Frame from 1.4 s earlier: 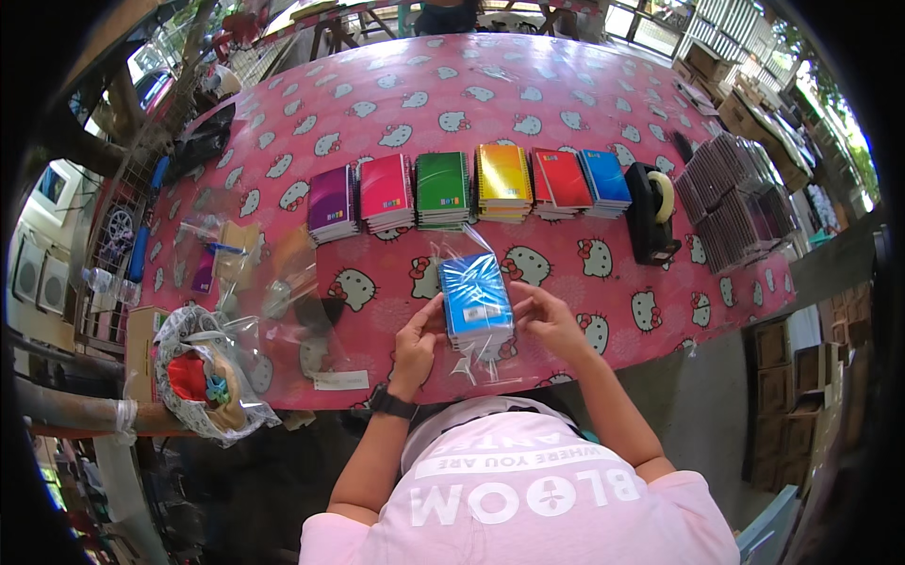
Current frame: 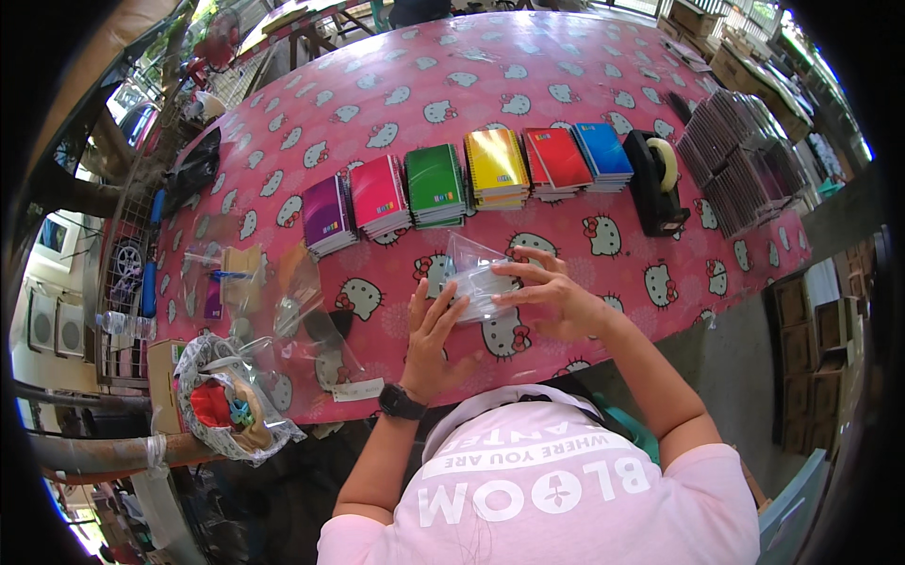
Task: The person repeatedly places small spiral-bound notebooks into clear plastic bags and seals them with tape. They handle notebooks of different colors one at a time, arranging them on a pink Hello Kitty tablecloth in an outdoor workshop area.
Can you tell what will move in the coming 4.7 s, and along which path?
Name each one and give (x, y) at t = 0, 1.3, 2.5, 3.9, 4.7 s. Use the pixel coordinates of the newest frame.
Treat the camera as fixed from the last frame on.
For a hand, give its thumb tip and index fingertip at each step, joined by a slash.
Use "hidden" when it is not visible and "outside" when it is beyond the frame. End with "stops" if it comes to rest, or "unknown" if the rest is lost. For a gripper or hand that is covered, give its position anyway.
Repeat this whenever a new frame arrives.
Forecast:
left hand: (476, 351)/(466, 299) (473, 350)/(497, 295) (464, 295)/(455, 262) (478, 316)/(473, 295) (512, 342)/(480, 298)
right hand: (538, 324)/(496, 305) (633, 230)/(630, 237) (501, 245)/(500, 235) (492, 323)/(487, 291) (532, 262)/(529, 250)

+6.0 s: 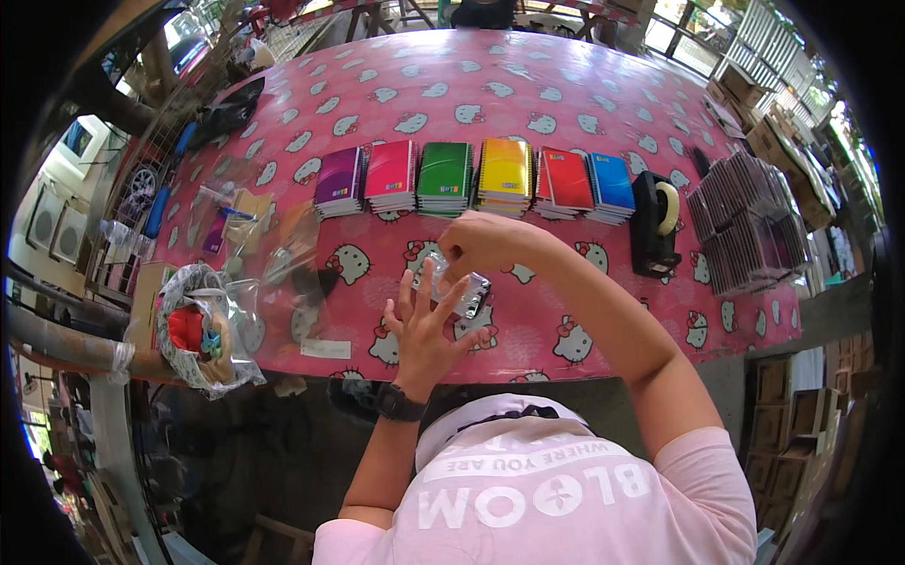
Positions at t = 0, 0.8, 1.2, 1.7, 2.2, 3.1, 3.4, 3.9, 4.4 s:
plastic-wrapped notebook bundle: (458, 291) (507, 280) (509, 288) (515, 280) (514, 276) (508, 283) (512, 281) stops
left hand: (487, 335)/(467, 282) (500, 303)/(506, 231) (514, 318)/(506, 247) (520, 319)/(481, 238) (467, 282)/(466, 263) (462, 316)/(514, 297) (468, 310)/(519, 295) (470, 322)/(522, 297) (489, 319)/(500, 254)
right hand: (441, 284)/(467, 259) (519, 353)/(527, 350) (513, 309)/(521, 270) (515, 315)/(535, 251) (529, 321)/(529, 288) (580, 282)/(584, 248) (668, 237)/(672, 241) (562, 263)/(563, 268) (557, 276)/(574, 264)

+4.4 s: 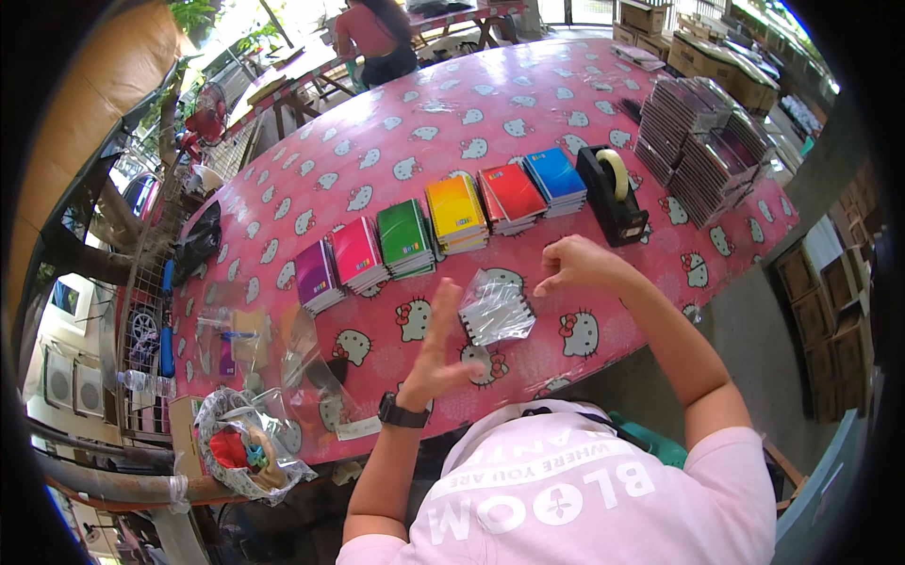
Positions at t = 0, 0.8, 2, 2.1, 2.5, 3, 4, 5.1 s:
plastic-wrapped notebook bundle: (496, 311) (496, 318) (497, 323) (494, 324) (494, 323) (494, 322) (498, 335) (739, 141)
left hand: (487, 358)/(472, 296) (492, 331)/(480, 288) (479, 329)/(461, 300) (506, 350)/(491, 318) (526, 354)/(499, 321) (533, 350)/(501, 316) (520, 362)/(514, 310) (601, 293)/(575, 265)
right hand: (534, 292)/(546, 273) (510, 329)/(491, 300) (489, 309)/(496, 304) (488, 306)/(494, 304) (631, 205)/(635, 206) (619, 246)/(616, 247) (493, 315)/(513, 318) (733, 160)/(733, 135)

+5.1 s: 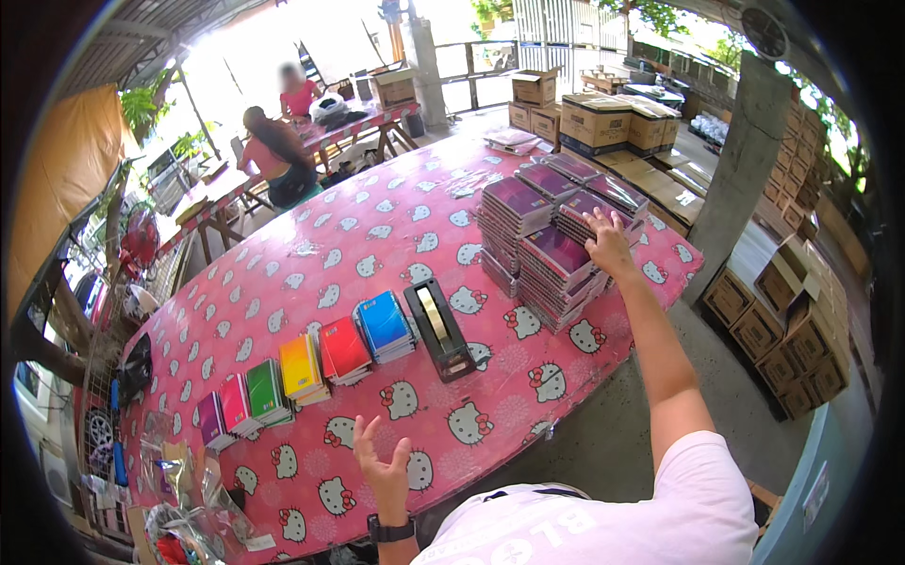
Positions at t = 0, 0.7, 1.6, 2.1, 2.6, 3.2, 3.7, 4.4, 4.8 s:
clear plastic wrapping sheet: (223, 501) (223, 501) (219, 510) (277, 483) (327, 467) (278, 480) (238, 486) stops
purple spiral notebooks: (212, 418) (212, 418) (212, 418) (212, 418) (212, 418) (212, 418) (213, 425) (207, 467) (312, 496)
pink spiral notebook: (235, 401) (235, 401) (235, 401) (235, 401) (235, 401) (235, 401) (235, 401) (222, 435) (256, 440)
left hand: (406, 443)/(379, 422) (329, 504)/(331, 504) (243, 527)/(229, 522) (233, 493)/(204, 472) (337, 494)/(319, 473) (323, 484)/(304, 465) (247, 496)/(229, 480) (223, 477)/(213, 464) (317, 493)/(310, 482)
right hand: (586, 241)/(583, 212) (352, 444)/(343, 443) (222, 495)/(224, 498) (346, 486)/(342, 479) (373, 474)/(353, 446) (245, 444)/(241, 437) (229, 438)/(226, 434) (209, 453)/(200, 437) (254, 429)/(238, 410)

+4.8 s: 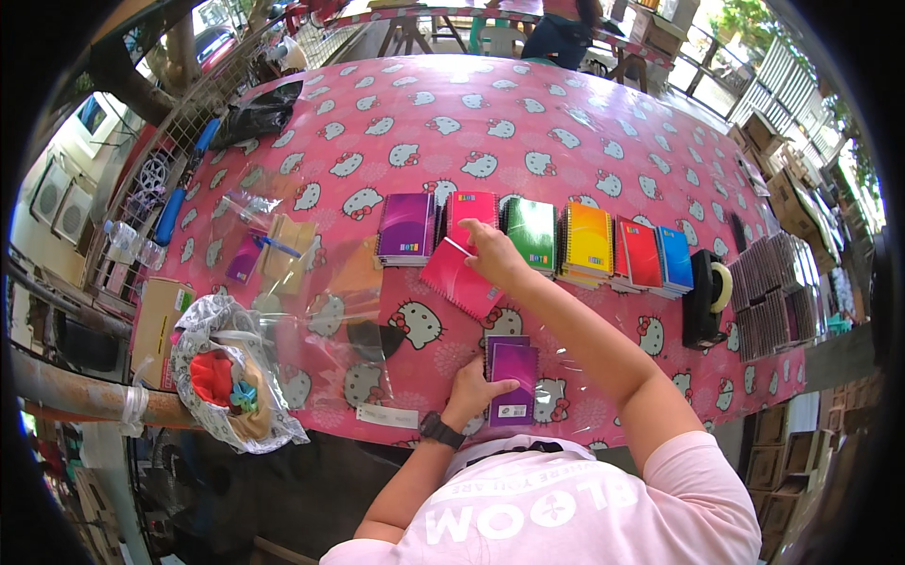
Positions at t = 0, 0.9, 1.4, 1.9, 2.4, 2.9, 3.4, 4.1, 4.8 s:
purple spiral notebooks: (511, 381) (517, 391) (494, 374) (531, 400) hidden hidden hidden hidden hidden
pink spiral notebook: (462, 277) (440, 304) (519, 382) (507, 370) hidden hidden hidden hidden hidden
pink spiral notebook: (471, 215) (471, 215) (471, 215) (469, 223) (509, 374) (507, 372) (523, 405) hidden hidden
green spiral notebooks: (530, 230) (530, 230) (530, 230) (530, 230) (530, 230) (521, 228) (509, 362) (509, 365) (492, 339)
yellow spiral notebooks: (588, 237) (588, 237) (588, 237) (588, 237) (588, 237) (588, 237) (588, 237) (573, 233) (512, 372)
left hand: (515, 381)/(499, 359) (505, 369)/(490, 349) (474, 339)/(491, 358) (493, 360)/(488, 354) (507, 369)/(490, 358) (507, 367)/(491, 353) (485, 345)/(489, 348) (497, 373)/(488, 350) (496, 362)/(486, 350)
right hand: (468, 263)/(461, 229) (452, 332)/(463, 301) (519, 365)/(507, 363) (481, 247)/(476, 244) (533, 271)/(543, 263) (527, 235)/(558, 212) (541, 368)/(524, 362) (576, 240)/(596, 231) (611, 292)/(610, 273)

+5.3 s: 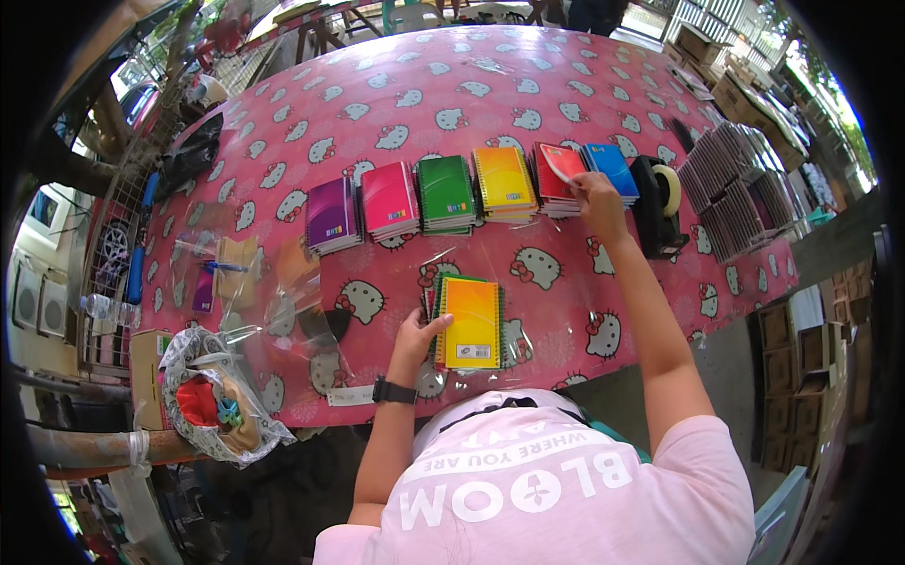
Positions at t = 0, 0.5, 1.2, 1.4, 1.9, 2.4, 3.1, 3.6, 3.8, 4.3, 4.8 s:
clear plastic wrapping sheet: (474, 308) (474, 308) (474, 308) (474, 308) (474, 308) (474, 308) (510, 298) (484, 295) stops
yellow spiral notebooks: (470, 322) (488, 330) (495, 348) (498, 333) hidden hidden hidden hidden hidden hidden hidden
red spiral notebook: (560, 171) (454, 324) (432, 325) (473, 360) hidden hidden hidden hidden hidden hidden hidden
blue spiral notebook: (611, 168) (611, 168) (465, 316) (462, 308) (514, 317) (515, 325) (483, 298) (492, 295) (490, 297) (500, 298) (498, 297)
left hand: (448, 313)/(439, 311) (445, 322)/(435, 310) (440, 317)/(433, 308) (467, 332)/(433, 304) (517, 330)/(481, 277) (516, 331)/(486, 293) (470, 292)/(450, 287) (497, 303)/(451, 289) (492, 304)/(455, 288) (467, 303)/(461, 290) (486, 293)/(455, 287)
right hand: (576, 187)/(577, 173) (544, 257)/(544, 245) (479, 289)/(471, 249) (486, 319)/(510, 264) (518, 329)/(522, 264) (521, 335)/(513, 280) (571, 290)/(572, 281) (512, 365)/(502, 356) (525, 340)/(511, 321) (505, 318)/(506, 273) (539, 364)/(545, 308)

